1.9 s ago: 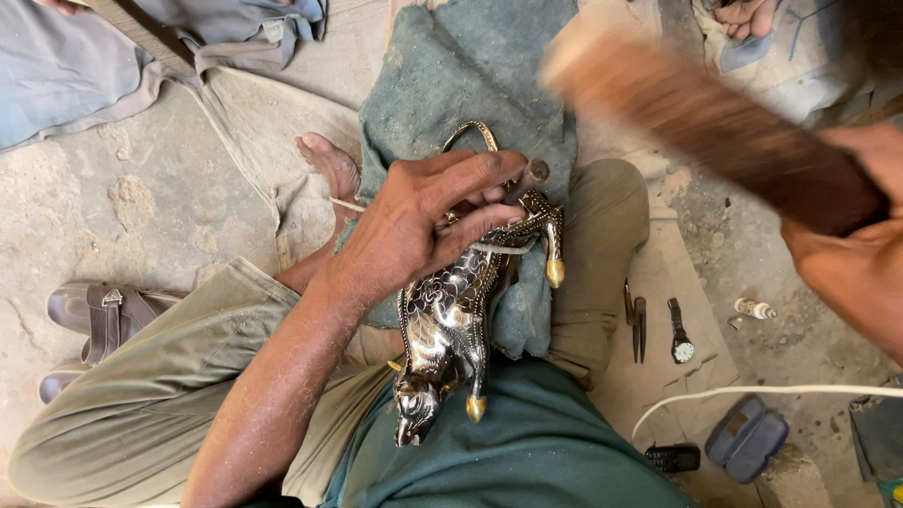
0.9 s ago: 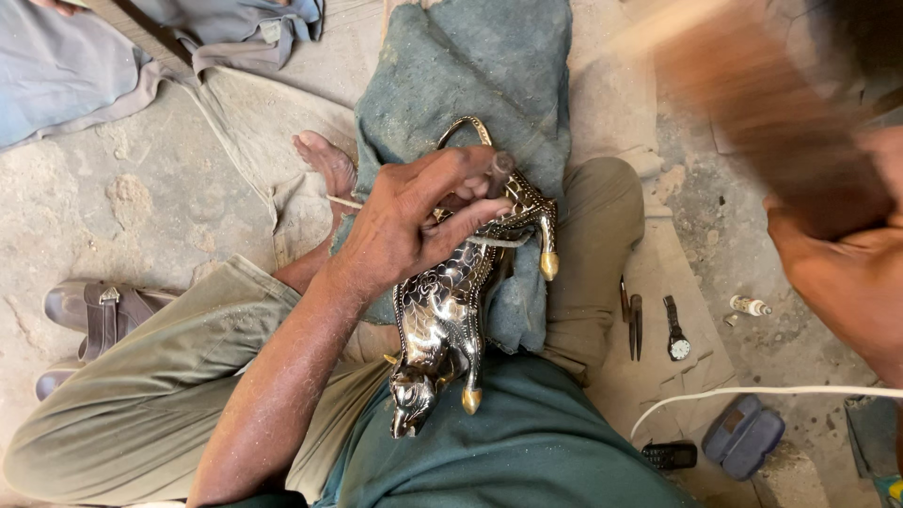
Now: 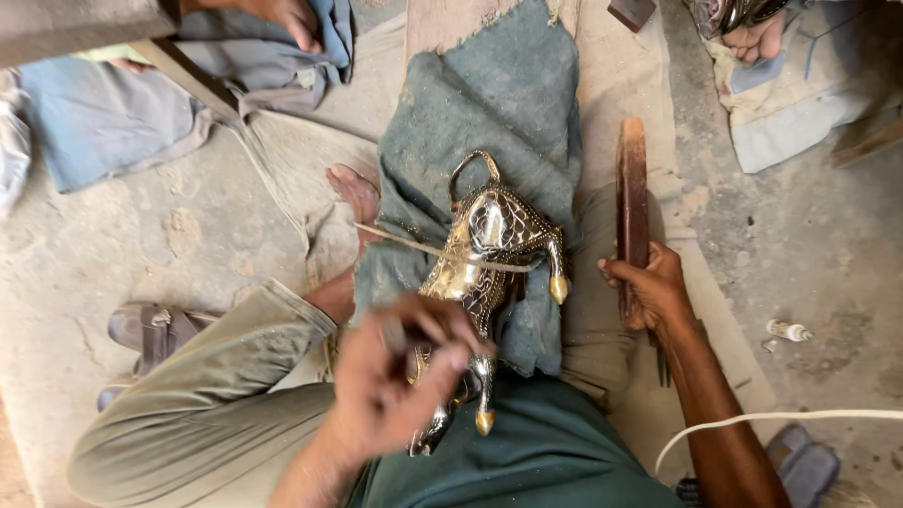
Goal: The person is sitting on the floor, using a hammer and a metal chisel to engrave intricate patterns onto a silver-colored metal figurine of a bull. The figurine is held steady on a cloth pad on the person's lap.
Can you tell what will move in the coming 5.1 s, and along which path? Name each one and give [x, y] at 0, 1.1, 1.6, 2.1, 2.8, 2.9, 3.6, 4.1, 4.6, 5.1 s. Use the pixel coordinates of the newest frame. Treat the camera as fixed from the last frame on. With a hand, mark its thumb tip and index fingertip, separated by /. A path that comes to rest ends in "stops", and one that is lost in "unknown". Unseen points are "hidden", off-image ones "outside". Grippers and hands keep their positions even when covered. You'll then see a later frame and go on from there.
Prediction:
wooden mallet stick: [634, 219] [625, 216] [634, 215] [634, 218] [630, 216] [629, 213] [622, 216] [690, 211] [711, 189] [648, 235]
metal chisel: [430, 327] hidden hidden hidden hidden hidden [468, 198] [556, 199] [563, 201] [563, 208]
left hand: [465, 352]/[446, 338] [412, 252]/[411, 242] [401, 231]/[407, 223] [402, 221]/[418, 212] [417, 231]/[441, 224] [433, 257]/[459, 249] [498, 229]/[494, 209] [547, 232]/[566, 184] stops
right hand: [588, 244]/[606, 229] [586, 246]/[603, 231] [594, 250]/[609, 232] [592, 247]/[608, 230] [586, 241]/[603, 222] [583, 238]/[603, 221] [578, 241]/[595, 223] [626, 272]/[650, 242] [664, 258]/[678, 226] [685, 291]/[684, 260]

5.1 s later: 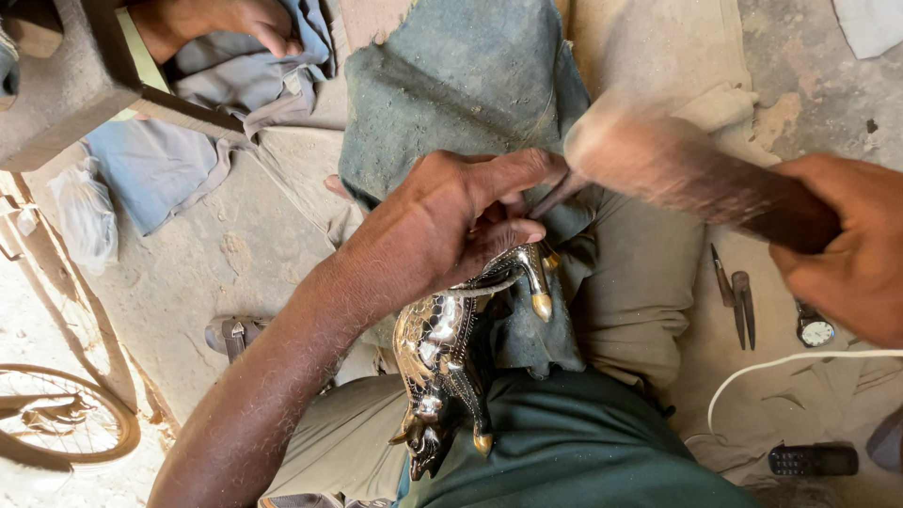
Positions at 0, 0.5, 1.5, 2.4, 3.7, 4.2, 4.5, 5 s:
wooden mallet stick: [705, 181] [741, 112] [854, 138] [758, 164] [804, 144] [820, 53] [879, 40] [743, 148]
metal chisel: [553, 198] [546, 184] [560, 185] [569, 193] [499, 179] [520, 200] [527, 202] [520, 208]
left hand: [544, 234]/[561, 173] [537, 224]/[557, 159] [548, 227]/[573, 151] [548, 219]/[586, 162] [510, 218]/[503, 167] [518, 237]/[529, 175] stops
right hand: [760, 245]/[756, 208] [734, 217]/[751, 187] [740, 220]/[756, 196] [771, 243]/[783, 199] [740, 236]/[766, 167] [806, 198]/[823, 161] [745, 186]/[752, 131] [832, 191]/[822, 146]

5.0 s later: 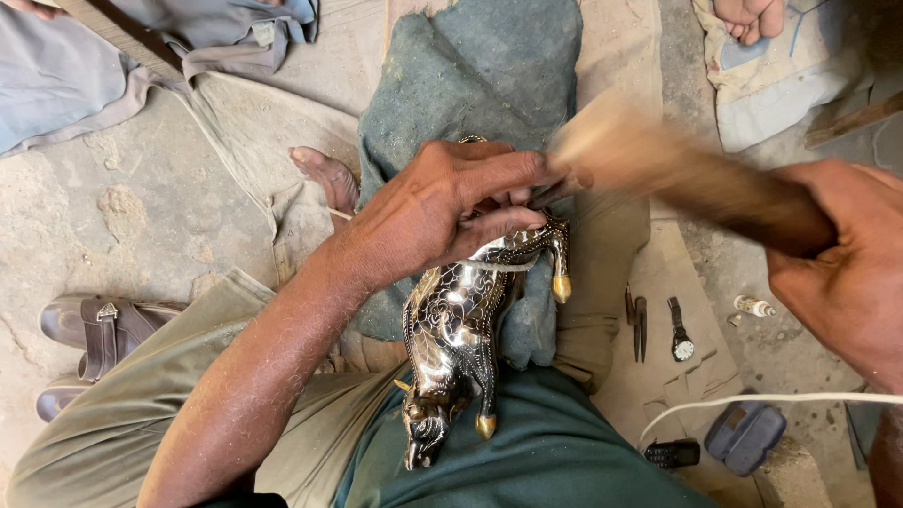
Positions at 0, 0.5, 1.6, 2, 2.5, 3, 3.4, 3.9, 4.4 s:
wooden mallet stick: [698, 183] [793, 130] [861, 117] [817, 108] [732, 137] [712, 143] [715, 161] [701, 133] [670, 139]
metal chisel: [550, 195] [551, 190] [551, 184] [548, 178] [545, 175] stops
left hand: [545, 225]/[566, 166] [542, 226]/[561, 166] [542, 217]/[567, 157] [538, 214]/[555, 154] [538, 215]/[558, 154] [534, 213]/[556, 142] [538, 213]/[558, 148] [537, 209]/[549, 151] [538, 205]/[553, 141]
right hand: [754, 223]/[755, 189] [758, 222]/[770, 176] [770, 218]/[780, 166] [764, 206]/[779, 154] [785, 222]/[790, 199] [783, 218]/[783, 180] [791, 215]/[774, 173] [780, 196]/[776, 172] [752, 193]/[732, 155]

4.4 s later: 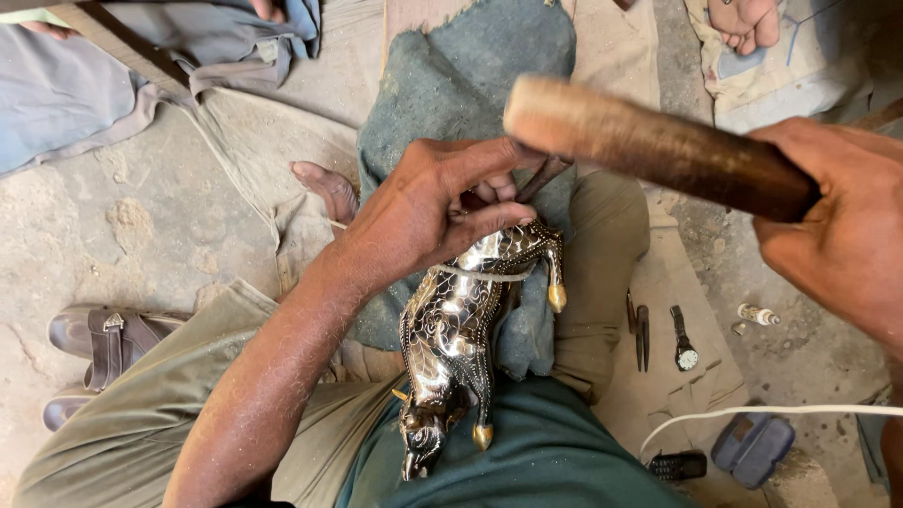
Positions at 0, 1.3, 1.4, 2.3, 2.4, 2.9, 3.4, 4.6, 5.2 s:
wooden mallet stick: [666, 148] [873, 179] [708, 164] [840, 114] [702, 174] [837, 120] [822, 111] [710, 166] [725, 157]
right hand: [750, 202]/[728, 165] [807, 200]/[809, 216] [787, 203]/[789, 189] [764, 202]/[777, 179] [770, 208]/[772, 190] [755, 200]/[771, 190] [776, 202]/[792, 171] [786, 205]/[782, 183] [771, 213]/[783, 183]

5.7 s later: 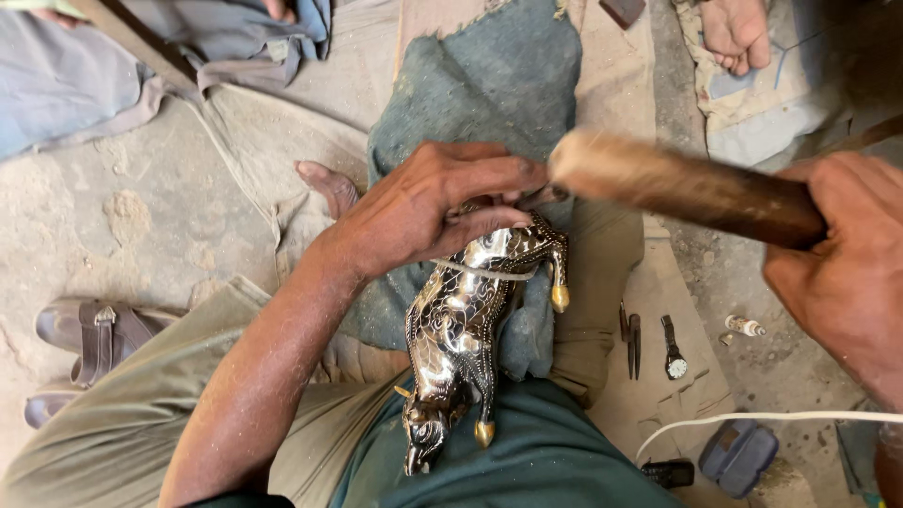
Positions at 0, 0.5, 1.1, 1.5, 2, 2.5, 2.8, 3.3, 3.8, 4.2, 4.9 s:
wooden mallet stick: [689, 190] [751, 134] [848, 146] [826, 174] [709, 147] [693, 154] [823, 163] [809, 197] [773, 122] [807, 219] [817, 186]
metal chisel: [536, 199] [550, 179] [550, 177] [544, 160] [547, 166] [549, 166] [548, 165] [531, 158] [546, 169] [514, 155] [537, 172]
left hand: [531, 220]/[551, 174] [540, 214]/[553, 156] [540, 215]/[545, 167] [533, 198]/[547, 142] [537, 206]/[557, 140] [540, 203]/[559, 144] [537, 202]/[551, 146] [535, 194]/[532, 153] [536, 208]/[559, 142] [520, 201]/[524, 135] [531, 211]/[542, 156]
right hand: [772, 224]/[781, 203] [771, 218]/[793, 186] [757, 198]/[771, 196] [746, 201]/[787, 153] [722, 231]/[731, 164] [720, 231]/[721, 170] [738, 189]/[746, 184] [774, 176]/[829, 115] [737, 213]/[770, 169] [751, 200]/[799, 159] [737, 210]/[766, 185]

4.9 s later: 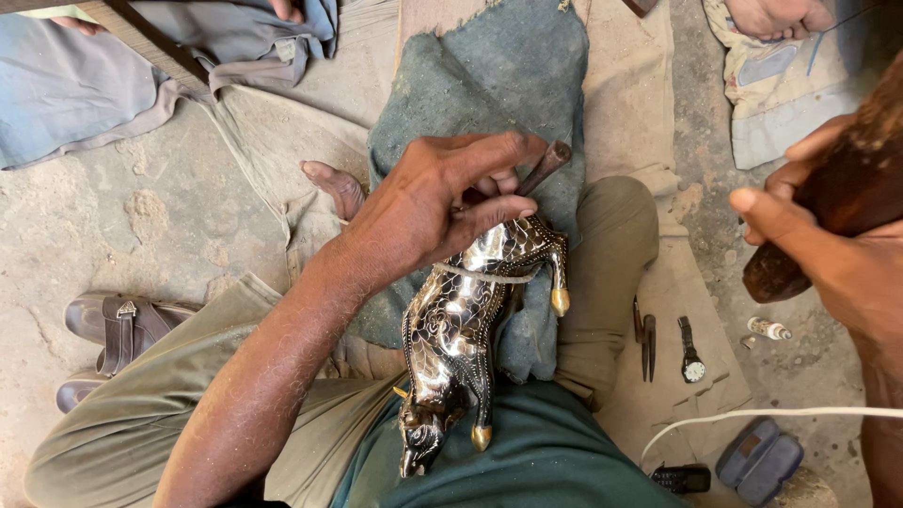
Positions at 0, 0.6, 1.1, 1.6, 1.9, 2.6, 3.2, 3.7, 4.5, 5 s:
wooden mallet stick: [844, 183] [817, 202] [616, 274] [616, 277] [631, 242] [785, 138] [707, 187] [720, 216] [680, 182] [708, 129]
metal chisel: [538, 172] [427, 132] [394, 246] [411, 218] [540, 175] [566, 186] [586, 195] [498, 212] [503, 221] [505, 219]
left hand: [532, 212]/[543, 155] [464, 176]/[442, 154] [416, 271]/[395, 242] [439, 249]/[427, 230] [540, 220]/[537, 180] [557, 223]/[572, 159] [585, 220]/[605, 161] [514, 246]/[497, 201] [515, 244]/[497, 215] [517, 242]/[505, 204]
right hand: [755, 209]/[788, 183] [725, 211]/[745, 209] [562, 277]/[573, 256] [564, 277]/[573, 259] [589, 263]/[598, 225] [709, 232]/[722, 203] [717, 255]/[718, 223] [673, 269]/[690, 220] [833, 232]/[802, 178] [783, 214]/[783, 167]

